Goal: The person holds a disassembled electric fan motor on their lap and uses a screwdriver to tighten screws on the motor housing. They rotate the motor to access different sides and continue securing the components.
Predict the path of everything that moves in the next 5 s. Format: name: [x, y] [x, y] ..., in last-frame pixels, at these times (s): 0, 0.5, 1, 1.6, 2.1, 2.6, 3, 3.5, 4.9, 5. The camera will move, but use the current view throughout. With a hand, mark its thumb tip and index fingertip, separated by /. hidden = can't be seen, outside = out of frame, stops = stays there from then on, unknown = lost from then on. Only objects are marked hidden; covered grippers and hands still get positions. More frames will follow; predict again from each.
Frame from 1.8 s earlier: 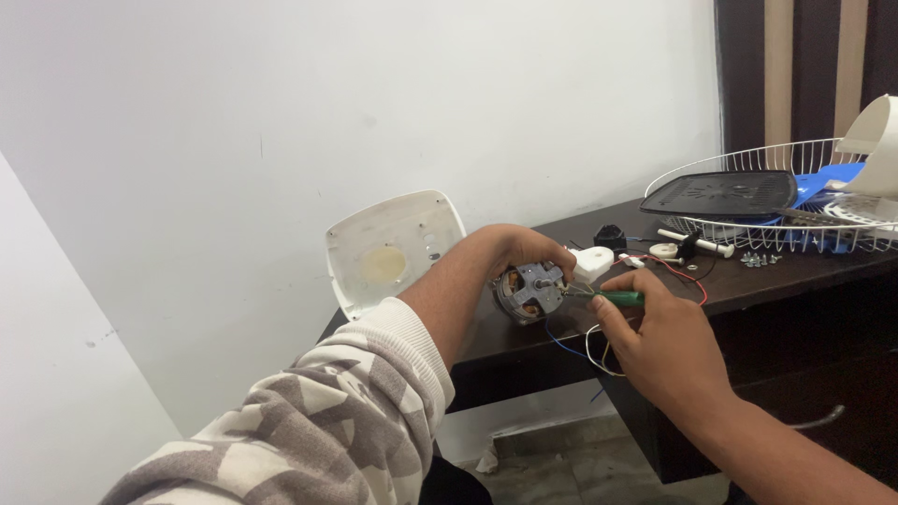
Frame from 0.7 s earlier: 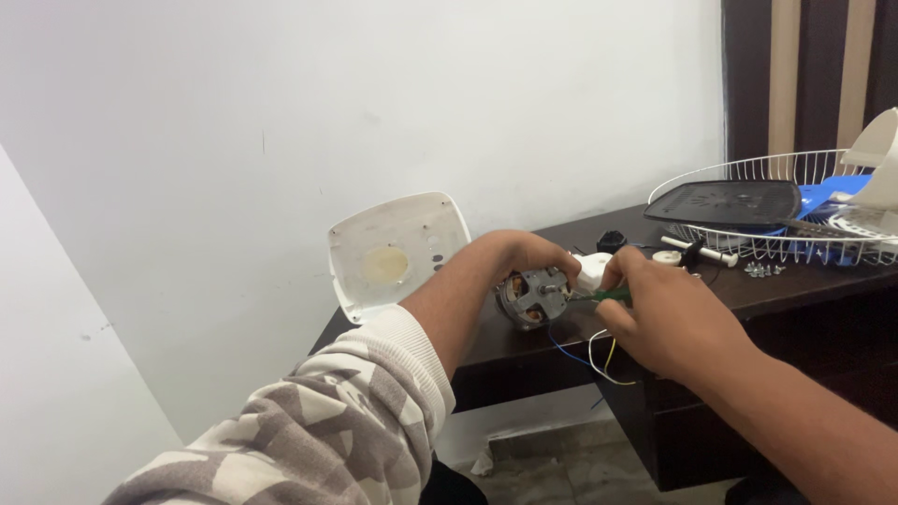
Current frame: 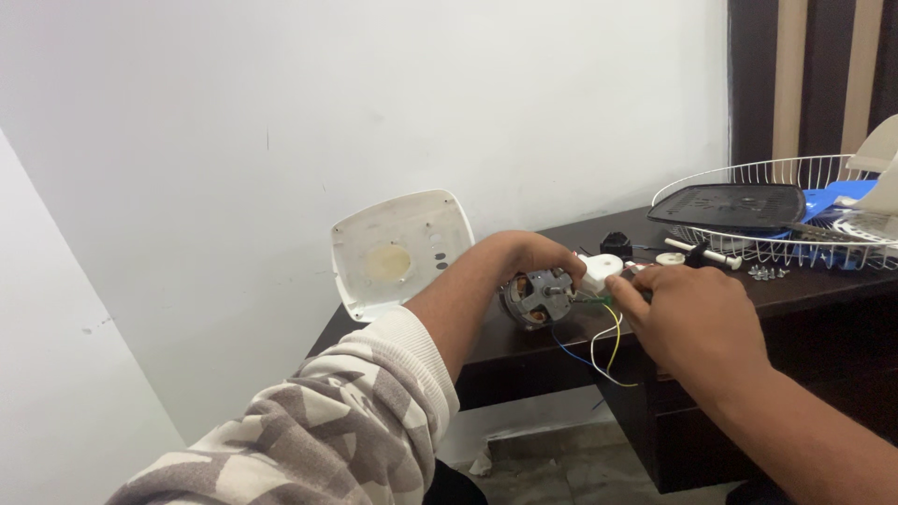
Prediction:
green-handled screwdriver: [609, 297] [613, 300] [614, 301] [614, 298] [612, 303] [611, 301] [613, 305] [614, 300] [616, 299] [628, 296]
right hand: [617, 290]/[643, 307] [622, 290]/[639, 305] [619, 296]/[636, 302] [612, 306]/[634, 289] [608, 313]/[630, 285] [610, 309]/[624, 294] [614, 314]/[630, 302] [609, 311]/[630, 291] [606, 301]/[627, 298] [605, 296]/[630, 306]

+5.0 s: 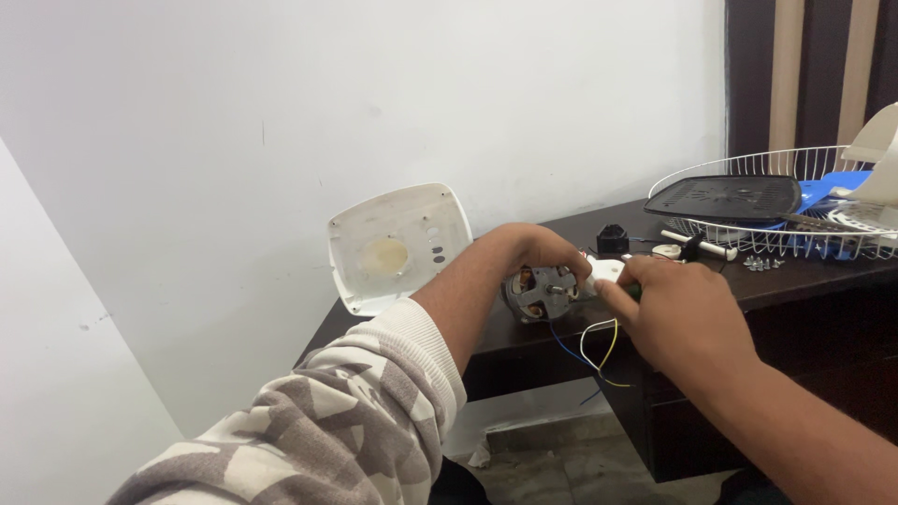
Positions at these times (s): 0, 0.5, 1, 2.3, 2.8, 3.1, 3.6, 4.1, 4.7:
green-handled screwdriver: [627, 289] [611, 285] [608, 288] [580, 291] [597, 285] [598, 283] [601, 285] [586, 292] [584, 295]
right hand: [604, 289]/[629, 299] [610, 296]/[617, 282] [612, 304]/[613, 284] [585, 292]/[614, 301] [590, 303]/[591, 287] [582, 293]/[590, 287] [597, 300]/[602, 281] [590, 310]/[606, 299] [594, 290]/[605, 301]

